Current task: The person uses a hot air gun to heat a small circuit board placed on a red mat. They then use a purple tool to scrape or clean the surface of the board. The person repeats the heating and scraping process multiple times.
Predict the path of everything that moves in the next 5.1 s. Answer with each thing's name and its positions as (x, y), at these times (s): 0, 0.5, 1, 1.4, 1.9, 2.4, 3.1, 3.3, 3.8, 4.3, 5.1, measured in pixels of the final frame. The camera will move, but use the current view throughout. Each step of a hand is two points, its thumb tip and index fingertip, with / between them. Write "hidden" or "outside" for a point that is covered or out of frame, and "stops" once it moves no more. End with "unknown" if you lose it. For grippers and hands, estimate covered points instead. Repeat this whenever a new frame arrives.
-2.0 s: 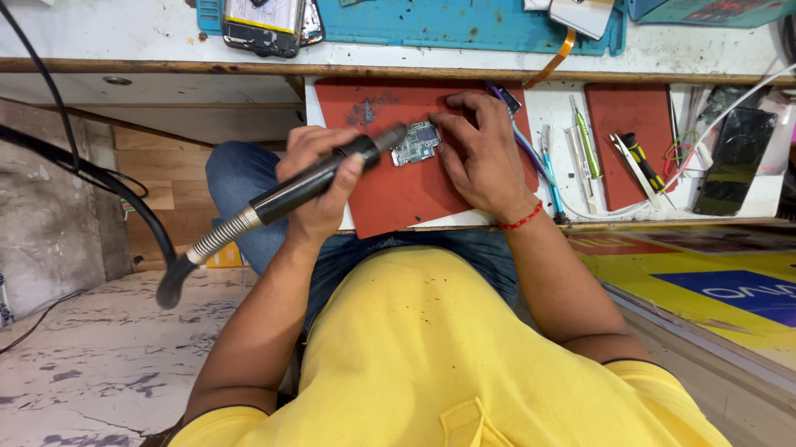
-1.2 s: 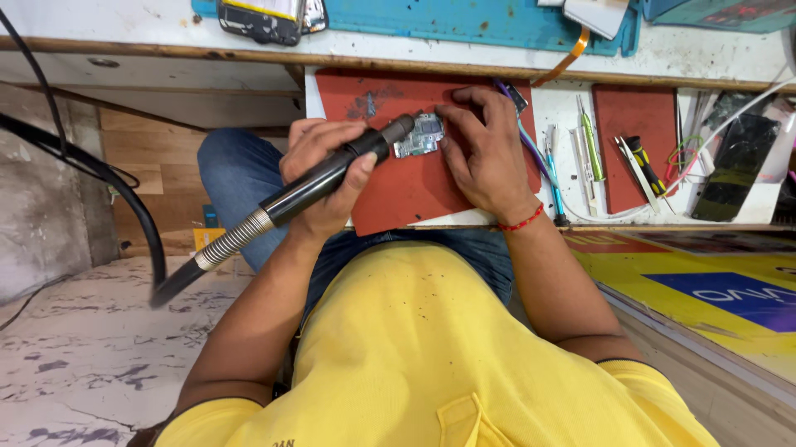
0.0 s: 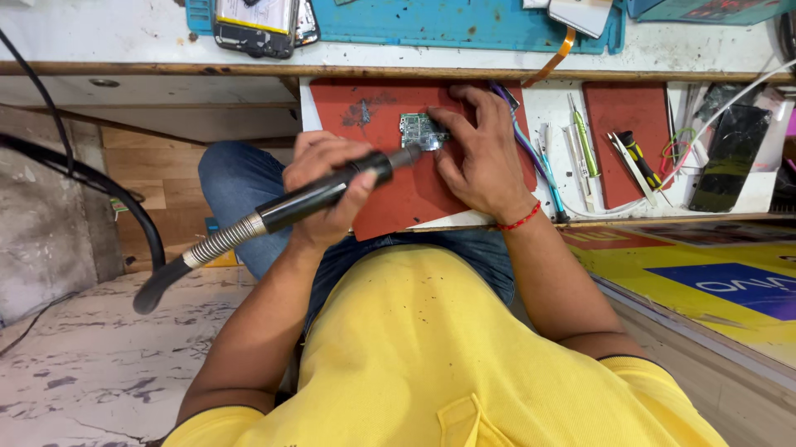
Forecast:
black hot air gun: (321, 194) (311, 196) (318, 209) (323, 210) (329, 215) (322, 211) (331, 212) (330, 214) (331, 205) stops
small green circuit board: (423, 130) (427, 139) (425, 139) (423, 137) (417, 131) (419, 137) (411, 138) (409, 137) (414, 140) (410, 137) (413, 144)
left hand: (370, 171)/(360, 148) (365, 169)/(355, 154) (362, 181)/(351, 163) (368, 182)/(357, 164) (374, 184)/(358, 164) (363, 178)/(349, 159) (376, 184)/(357, 160) (378, 184)/(361, 161) stops
right hand: (441, 150)/(431, 106) (446, 155)/(414, 115) (437, 154)/(409, 113) (436, 150)/(409, 107) (435, 138)/(411, 102) (428, 136)/(408, 100) (427, 143)/(406, 108) stops

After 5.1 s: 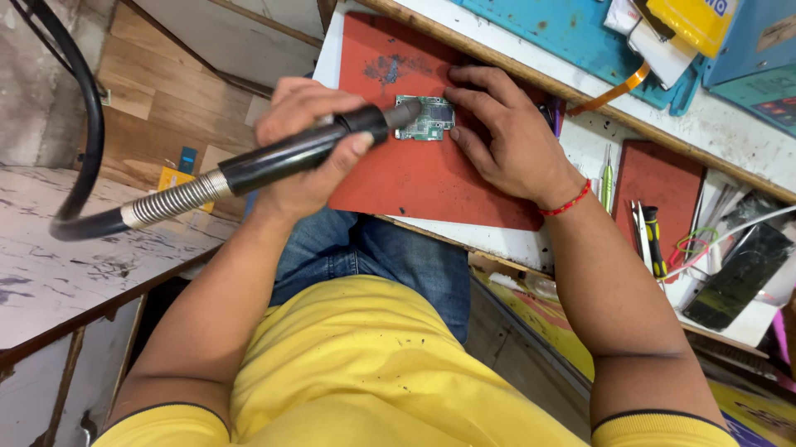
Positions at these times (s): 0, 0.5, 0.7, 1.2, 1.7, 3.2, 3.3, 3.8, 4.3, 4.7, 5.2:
black hot air gun: (302, 150) (306, 152) (294, 160) (293, 151) (269, 144) (298, 154) (297, 148) (300, 158) (298, 159) (302, 153) (291, 157)
left hand: (373, 146)/(361, 109) (375, 145)/(362, 117) (365, 152)/(355, 122) (363, 150)/(352, 119) (339, 128)/(328, 101) (367, 145)/(353, 113) (365, 143)/(350, 111) (369, 150)/(354, 107) (367, 145)/(352, 102) (374, 154)/(360, 109) (360, 142)/(345, 103)
right hand: (437, 123)/(427, 71) (441, 121)/(436, 67) (440, 124)/(432, 74) (434, 122)/(425, 71) (439, 133)/(437, 81) (439, 132)/(427, 68) (442, 129)/(432, 67) (452, 128)/(448, 83) stops

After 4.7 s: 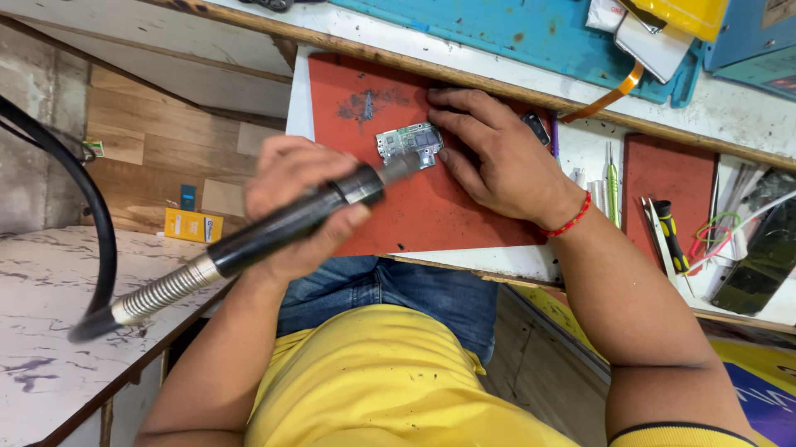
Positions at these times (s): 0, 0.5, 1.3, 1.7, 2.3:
black hot air gun: (295, 220) (285, 226) (273, 214) (288, 230) (267, 202)
left hand: (367, 209)/(347, 165) (352, 200)/(331, 160) (344, 198)/(328, 162) (352, 206)/(337, 168) (340, 189)/(323, 160)

